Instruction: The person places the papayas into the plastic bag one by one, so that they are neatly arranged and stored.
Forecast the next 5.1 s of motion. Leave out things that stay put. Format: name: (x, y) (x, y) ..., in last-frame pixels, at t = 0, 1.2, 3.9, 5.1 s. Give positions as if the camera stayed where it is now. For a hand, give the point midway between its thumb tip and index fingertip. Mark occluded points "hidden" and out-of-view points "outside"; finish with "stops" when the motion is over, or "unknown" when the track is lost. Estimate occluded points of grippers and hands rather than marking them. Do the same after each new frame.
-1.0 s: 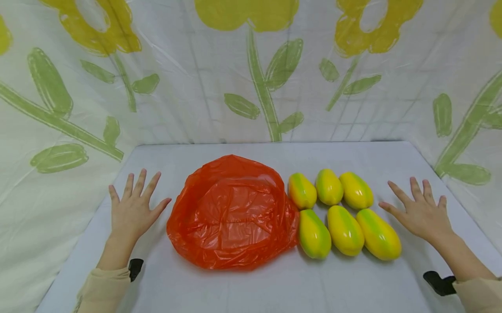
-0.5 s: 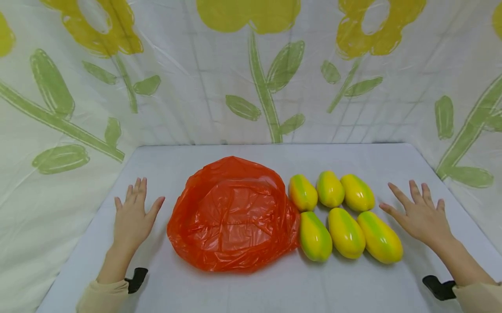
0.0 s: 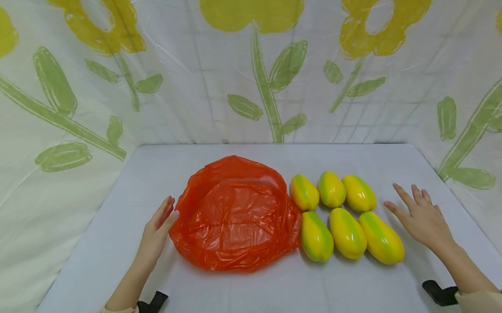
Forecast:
yellow-green papaya: (382, 238) (382, 238) (381, 213) (307, 197)
right hand: (389, 193) (386, 210) (378, 198) (304, 181)

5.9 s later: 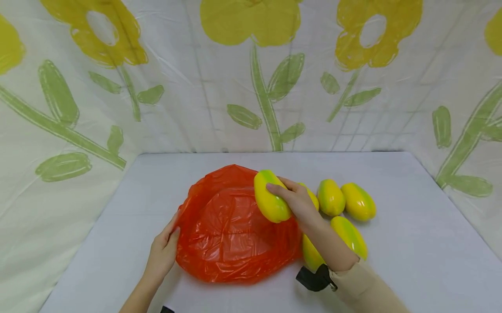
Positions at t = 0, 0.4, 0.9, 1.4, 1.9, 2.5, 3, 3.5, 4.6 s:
yellow-green papaya: (272, 197) (254, 195) (224, 197) (214, 202) stops
right hand: (267, 182) (247, 181) (219, 185) (211, 191) (211, 192) (211, 189) (210, 190) (214, 190) (232, 187)

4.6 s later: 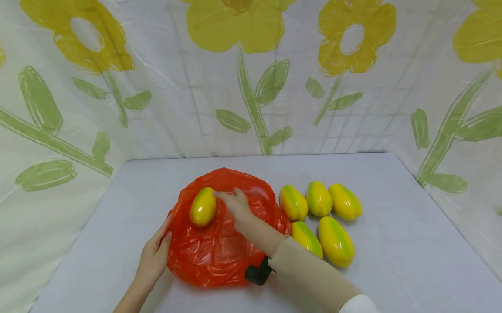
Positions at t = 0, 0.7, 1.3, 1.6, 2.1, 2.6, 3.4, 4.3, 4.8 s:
right hand: (222, 190) (234, 204) (249, 218) (250, 225) (259, 229) (296, 220) (347, 215) (337, 224) (336, 227)

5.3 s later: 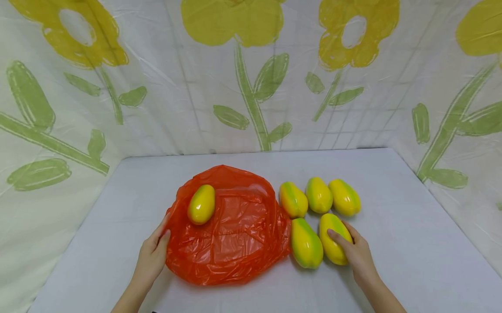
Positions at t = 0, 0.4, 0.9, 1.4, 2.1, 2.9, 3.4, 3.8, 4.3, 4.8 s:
yellow-green papaya: (336, 239) (338, 238) (339, 231) (337, 227) (331, 226) (325, 227) (322, 225) (310, 223) (292, 223) (276, 227)
right hand: (333, 224) (336, 223) (338, 216) (336, 212) (329, 211) (323, 212) (319, 210) (309, 207) (290, 208) (272, 210)

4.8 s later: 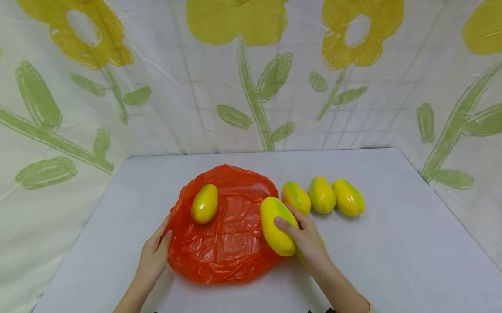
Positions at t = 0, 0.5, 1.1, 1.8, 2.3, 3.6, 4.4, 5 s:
yellow-green papaya: (279, 226) (264, 226) (258, 218) (253, 197) (242, 187) (235, 196) (227, 199) (227, 200)
right hand: (275, 210) (260, 208) (254, 201) (248, 181) (235, 173) (232, 184) (226, 188) (224, 189)

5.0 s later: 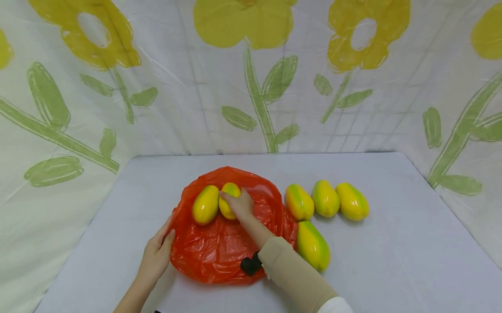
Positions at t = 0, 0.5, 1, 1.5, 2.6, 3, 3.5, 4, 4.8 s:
right hand: (228, 190) (233, 188) (237, 186) (239, 189) (240, 202) (246, 208) (266, 216) (296, 218) (311, 225)

